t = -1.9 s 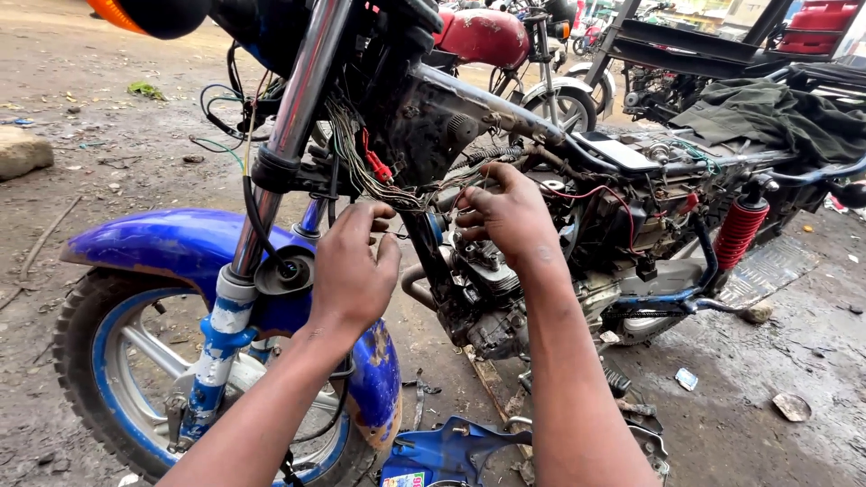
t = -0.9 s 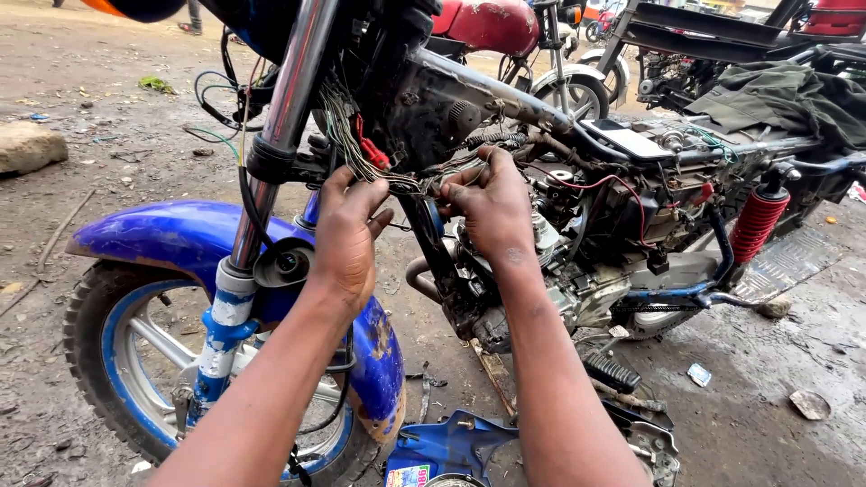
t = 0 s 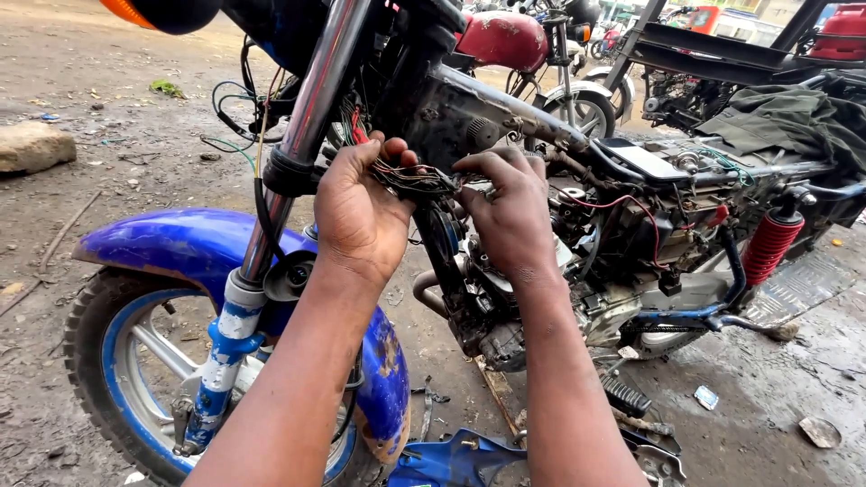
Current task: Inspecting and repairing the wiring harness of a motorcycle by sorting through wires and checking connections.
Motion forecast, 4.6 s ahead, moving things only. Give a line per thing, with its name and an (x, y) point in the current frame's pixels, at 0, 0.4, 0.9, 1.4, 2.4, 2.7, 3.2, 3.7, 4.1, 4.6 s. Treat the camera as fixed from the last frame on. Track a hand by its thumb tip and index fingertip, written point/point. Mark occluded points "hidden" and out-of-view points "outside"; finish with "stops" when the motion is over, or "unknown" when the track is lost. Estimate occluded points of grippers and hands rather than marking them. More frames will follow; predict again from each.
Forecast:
multicoloured wiring harness with red connector: (410, 177) (409, 192) (404, 189) (403, 193) (396, 166) (402, 164) (396, 173) (392, 175) (391, 177) (386, 168)
bulb socket with black rubber boot and wire lead: (291, 276) (291, 276) (291, 276) (291, 276) (291, 276) (291, 276) (291, 276) (315, 258) (340, 239) (382, 208)
left hand: (377, 141)/(378, 136) (388, 162)/(392, 158) (398, 171)/(391, 160) (391, 176)/(380, 166) (405, 251)/(390, 190) (416, 268)/(415, 207) (403, 266)/(414, 240) (315, 265)/(322, 243) (326, 271)/(321, 244) (377, 235)/(384, 183)
right hand: (461, 194)/(455, 168) (456, 206)/(455, 188) (431, 179)/(437, 205) (431, 184)/(434, 215) (404, 171)/(407, 176) (409, 158)/(403, 167) (404, 171)/(407, 176) (390, 182)/(395, 185) (391, 182)/(396, 186) (407, 179)/(404, 166)

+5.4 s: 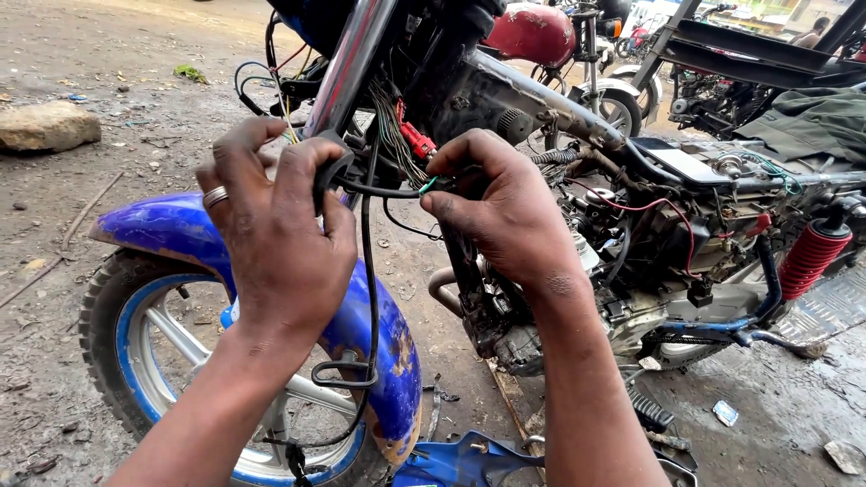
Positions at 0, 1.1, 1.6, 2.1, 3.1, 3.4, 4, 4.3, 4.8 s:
multicoloured wiring harness with red connector: (417, 169) (439, 182) stops
bulb socket with black rubber boot and wire lead: (332, 165) (326, 184) (350, 187) (349, 188) (305, 181) (294, 190) (282, 201) stops
halogen headlight bulb: (731, 165) (731, 165) (728, 165) (740, 169) (426, 238) (412, 258) (420, 273) stops
left hand: (325, 203)/(337, 152) (415, 196)/(422, 164) (428, 205)/(446, 176) (428, 216)/(447, 184) (385, 236)/(429, 179) (378, 247)/(418, 204) (381, 255)/(412, 214) (385, 262)/(414, 216) (385, 271)/(416, 218)
right hand: (420, 204)/(432, 181) (549, 141)/(543, 145) (735, 164)/(757, 183) (778, 183)/(756, 195) (426, 283)/(448, 228) (416, 292)/(427, 231) (414, 292)/(433, 240) (411, 294)/(436, 241) (407, 294)/(432, 246)

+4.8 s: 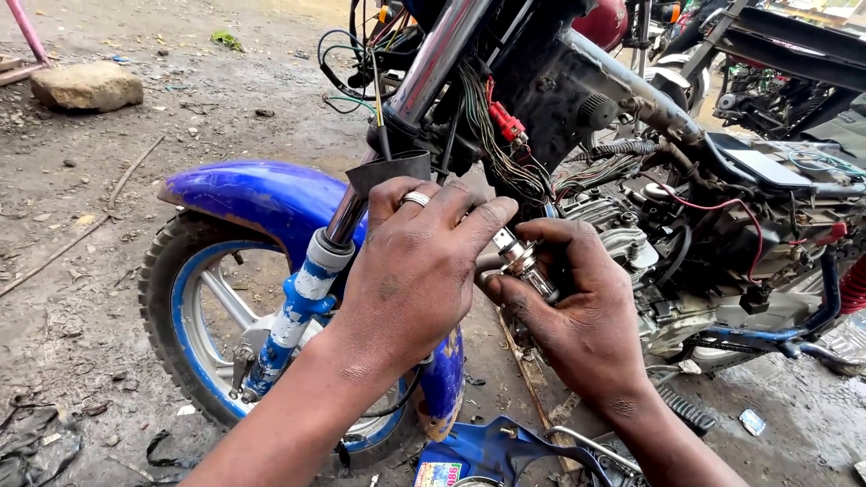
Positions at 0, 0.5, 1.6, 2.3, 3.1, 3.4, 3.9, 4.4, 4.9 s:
bulb socket with black rubber boot and wire lead: (388, 173) (389, 172) (382, 169) (392, 165) (384, 170) (384, 169) (393, 174) (375, 168) (365, 144)
halogen headlight bulb: (524, 264) (522, 257) (504, 244) (508, 225) (518, 198) (509, 179) (537, 181) (517, 207) (515, 237)
left hand: (473, 256)/(513, 204) (481, 252)/(511, 200) (472, 237)/(500, 210) (477, 216)/(504, 193) (478, 198)/(465, 158) (463, 180)/(454, 153) (473, 214)/(477, 156) (442, 198)/(466, 149) (474, 183)/(504, 162)
right hand: (492, 281)/(521, 234) (490, 276)/(519, 226) (490, 260)/(511, 196) (493, 240)/(518, 179) (480, 235)/(517, 165) (483, 204)/(495, 147) (498, 207)/(502, 151) (485, 221)/(512, 161) (467, 234)/(489, 168)

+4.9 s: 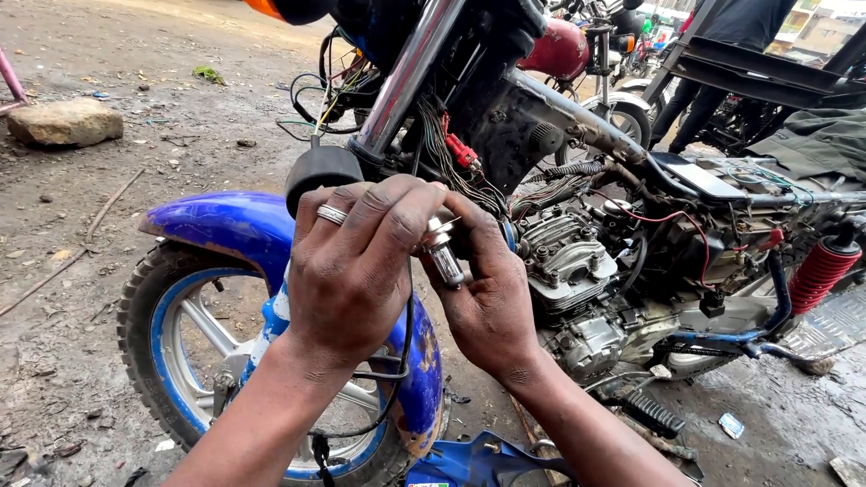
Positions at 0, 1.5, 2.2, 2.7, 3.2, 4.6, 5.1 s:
bulb socket with black rubber boot and wire lead: (323, 177) (316, 202) (323, 195) (324, 199) (324, 203) (321, 203) (317, 202)
halogen headlight bulb: (440, 249) (426, 190) (404, 182) (409, 181) (408, 175) (407, 220) (396, 216)
left hand: (419, 206)/(443, 188) (377, 213)/(381, 175) (380, 211)/(377, 171) (388, 219)/(383, 171) (383, 218)/(375, 168) (356, 234)/(376, 175) (380, 211)/(365, 176)
right hand: (423, 250)/(439, 193) (422, 215)/(407, 200) (407, 207)/(399, 210) (413, 200)/(398, 215) (414, 196)/(401, 209) (402, 245)/(383, 192) (398, 233)/(384, 195)

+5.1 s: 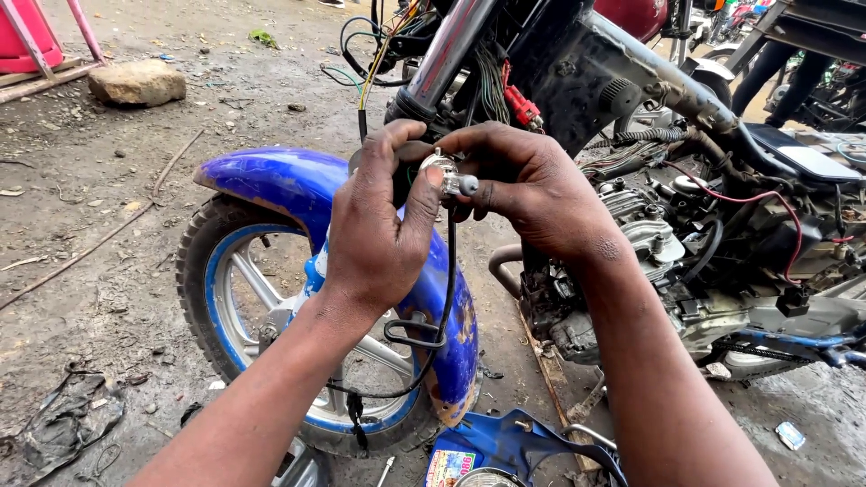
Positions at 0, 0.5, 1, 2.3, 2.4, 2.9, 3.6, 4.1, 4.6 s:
multicoloured wiring harness with red connector: (514, 116) (517, 143) (493, 121) (483, 115) stops
bulb socket with black rubber boot and wire lead: (365, 158) (373, 196) (400, 222) (399, 216) stops
halogen headlight bulb: (447, 180) (430, 212) (413, 243) stops
left hand: (433, 170)/(419, 130) (462, 213)/(470, 170) (385, 44)/(365, 8) (364, 33)/(352, 1) (375, 31)/outside (365, 16)/outside (361, 7)/outside (358, 24)/outside (363, 23)/outside
right hand: (450, 197)/(438, 154) (525, 108)/(526, 90) (499, 116)/(495, 102) (487, 115)/(481, 109) (487, 115)/(481, 109) (486, 117)/(481, 109) stops

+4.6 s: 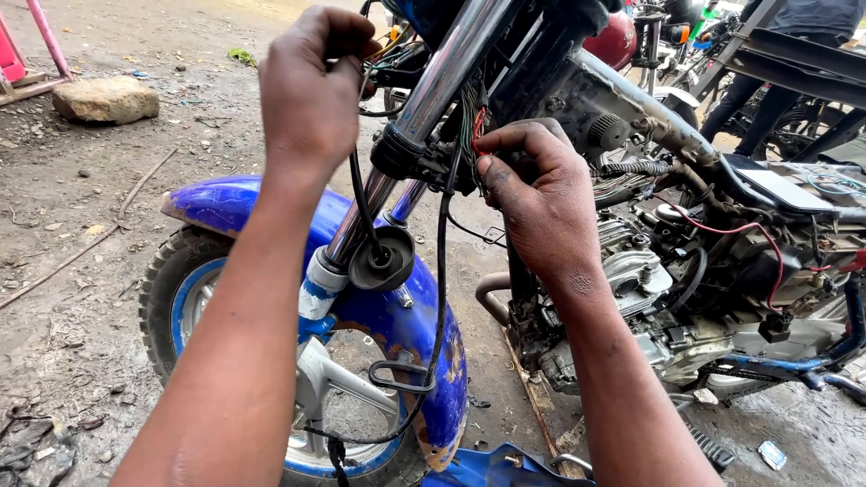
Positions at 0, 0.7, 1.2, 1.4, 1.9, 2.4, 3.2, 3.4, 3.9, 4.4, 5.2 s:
multicoloured wiring harness with red connector: (475, 149) (475, 148) (479, 158) (505, 189) (503, 187) (506, 182) (508, 186) (514, 191) (511, 196) (518, 199) (520, 199)
bulb socket with black rubber boot and wire lead: (382, 258) (378, 266) (377, 265) (378, 264) (389, 274) stops
left hand: (351, 59)/(374, 34) (364, 70)/(360, 33) (362, 56)/(370, 35) (368, 51)/(376, 36) (506, 224)/(507, 176) (512, 207)/(479, 167) (513, 212)/(501, 186) (504, 220)/(495, 190) (506, 214)/(493, 187) (511, 220)/(499, 189) (512, 225)/(501, 192)
right hand: (486, 164)/(479, 154) (484, 164)/(477, 154) (486, 162)/(485, 150) (540, 141)/(533, 129) (512, 213)/(512, 178) (520, 186)/(514, 155) (533, 162)/(525, 153) (528, 173)/(529, 150) (666, 168)/(666, 181) (644, 181)/(647, 187) (653, 198)/(653, 190)

